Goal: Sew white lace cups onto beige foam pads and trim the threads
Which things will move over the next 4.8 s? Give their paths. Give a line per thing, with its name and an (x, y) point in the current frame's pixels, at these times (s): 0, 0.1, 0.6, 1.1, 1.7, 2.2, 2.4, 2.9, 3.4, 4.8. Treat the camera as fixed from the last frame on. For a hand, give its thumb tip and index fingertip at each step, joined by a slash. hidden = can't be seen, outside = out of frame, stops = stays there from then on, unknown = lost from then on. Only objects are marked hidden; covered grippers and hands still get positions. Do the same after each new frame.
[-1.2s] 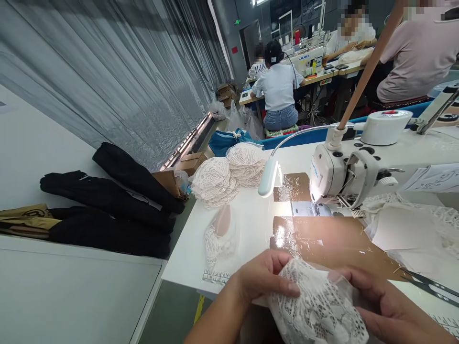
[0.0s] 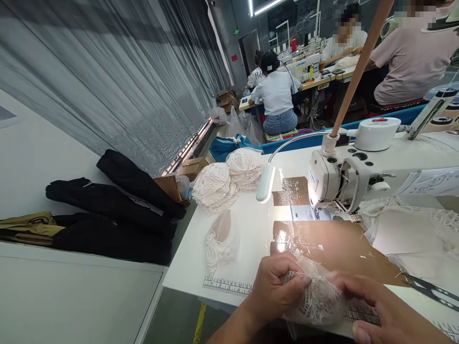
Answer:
white lace cup with beige foam pad: (314, 296) (318, 301) (316, 284) (318, 302) (305, 317) (307, 316) (312, 317) (320, 307) (270, 236) (301, 223)
left hand: (312, 280)/(305, 290) (316, 284)/(307, 295) (290, 291)/(317, 265) (286, 340)/(286, 289) (312, 332)/(304, 314) (304, 298)/(304, 302) (311, 297)/(308, 300) (323, 291)/(313, 290) (266, 221)/(263, 231) (312, 223)/(319, 221)

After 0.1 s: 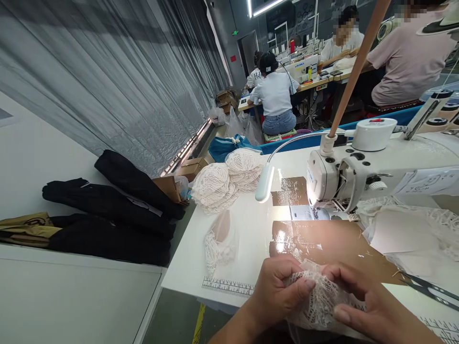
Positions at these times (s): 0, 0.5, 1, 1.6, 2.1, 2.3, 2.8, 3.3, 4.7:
white lace cup with beige foam pad: (317, 299) (316, 282) (317, 300) (304, 316) (307, 314) (312, 315) (320, 305) (269, 235) (301, 222)
left hand: (315, 283)/(307, 293) (289, 290)/(316, 264) (286, 338)/(286, 288) (312, 330)/(304, 313) (304, 296)/(304, 300) (311, 295)/(307, 299) (322, 290)/(312, 288) (266, 220)/(263, 231) (311, 223)/(318, 220)
right hand: (333, 310)/(321, 289) (329, 273)/(326, 275) (323, 289)/(332, 302) (308, 294)/(321, 318) (317, 286)/(310, 279) (311, 284)/(322, 300) (318, 274)/(331, 291) (343, 249)/(338, 253) (342, 235)/(316, 225)

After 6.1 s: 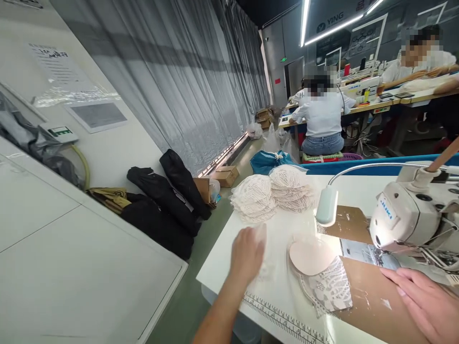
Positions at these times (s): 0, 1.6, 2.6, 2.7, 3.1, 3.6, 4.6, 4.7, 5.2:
white lace cup with beige foam pad: (258, 250) (367, 333) outside outside (376, 337) (388, 341) outside outside outside
left hand: (265, 243)/(264, 235) (333, 309)/(342, 324) outside/(371, 330) outside/(367, 327) outside/(387, 322) (340, 335)/(333, 289) outside outside outside
right hand: (399, 289)/(377, 275) (423, 340)/outside (387, 342)/(366, 328) (395, 336)/(371, 335) outside/(378, 343) (403, 336)/outside (388, 338)/outside (389, 339)/outside (405, 334)/outside

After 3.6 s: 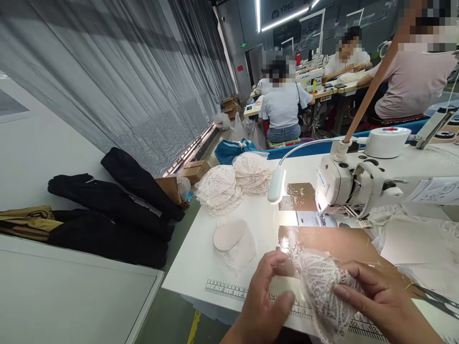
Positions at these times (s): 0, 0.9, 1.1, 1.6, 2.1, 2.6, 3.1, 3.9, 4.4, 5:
white lace cup with beige foam pad: (324, 289) (327, 317) (330, 319) (334, 310) (286, 222) (305, 233) (303, 223) (300, 218) (322, 267) (318, 262)
left hand: (292, 297)/(287, 260) (324, 304)/(311, 311) (330, 311)/(319, 312) (336, 296)/(323, 297) (290, 221)/(291, 233) (326, 246)/(326, 252) (321, 230)/(327, 230) (309, 226)/(315, 214) (319, 253)/(333, 247) (319, 247)/(321, 224)
right hand: (334, 281)/(337, 289) (324, 286)/(326, 294) (325, 287)/(331, 304) (334, 279)/(338, 294) (372, 249)/(361, 247) (341, 251)/(326, 249) (350, 244)/(322, 229) (347, 244)/(322, 233) (343, 244)/(327, 238) (343, 239)/(324, 233)

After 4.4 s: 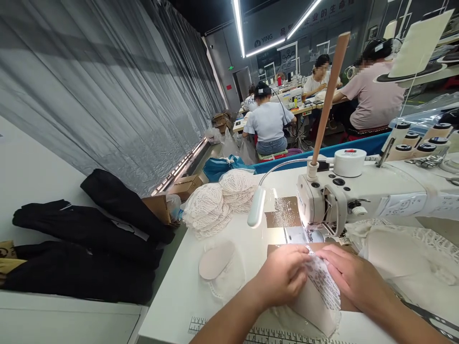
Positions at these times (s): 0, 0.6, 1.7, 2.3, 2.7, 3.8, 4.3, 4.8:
white lace cup with beige foam pad: (312, 291) (309, 285) (297, 266) (295, 263) (296, 263) (292, 250) (284, 236) (280, 232)
left hand: (307, 276)/(320, 267) (308, 267)/(309, 241) (302, 257)/(301, 261) (311, 277)/(321, 271) (312, 275)/(323, 270) (299, 261)/(311, 243) (303, 253)/(312, 248) (302, 244)/(309, 237)
right hand: (331, 262)/(315, 257) (331, 256)/(313, 251) (332, 265)/(318, 268) (338, 283)/(327, 289) (343, 273)/(331, 279) (334, 263)/(324, 269) (335, 258)/(312, 248) (337, 257)/(311, 244)

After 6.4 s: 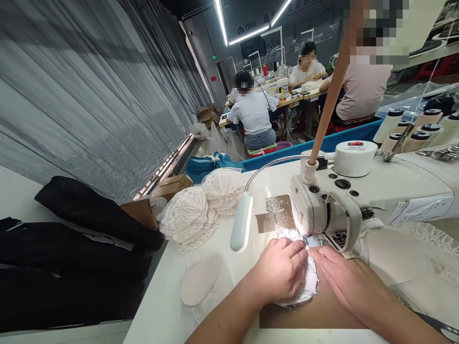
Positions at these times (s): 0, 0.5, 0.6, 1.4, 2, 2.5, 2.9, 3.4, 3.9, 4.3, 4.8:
white lace cup with beige foam pad: (294, 268) (287, 252) (286, 249) (283, 243) (283, 244) (283, 246) (284, 244) (285, 248) stops
left hand: (306, 271)/(311, 253) (303, 268)/(311, 252) (302, 264)/(310, 250) (307, 274)/(307, 261) (302, 270)/(309, 258) (302, 269)/(309, 252) (304, 271)/(302, 265) (304, 275)/(297, 270) (301, 272)/(298, 272) (301, 278)/(311, 275) (298, 281)/(311, 278)
right hand: (330, 263)/(310, 254) (330, 265)/(309, 254) (329, 266)/(309, 255) (328, 264)/(308, 255) (332, 270)/(306, 258) (336, 268)/(309, 253) (337, 271)/(310, 259) (334, 277)/(312, 272) (337, 281)/(310, 276) (337, 282)/(315, 281) (334, 277)/(312, 271)

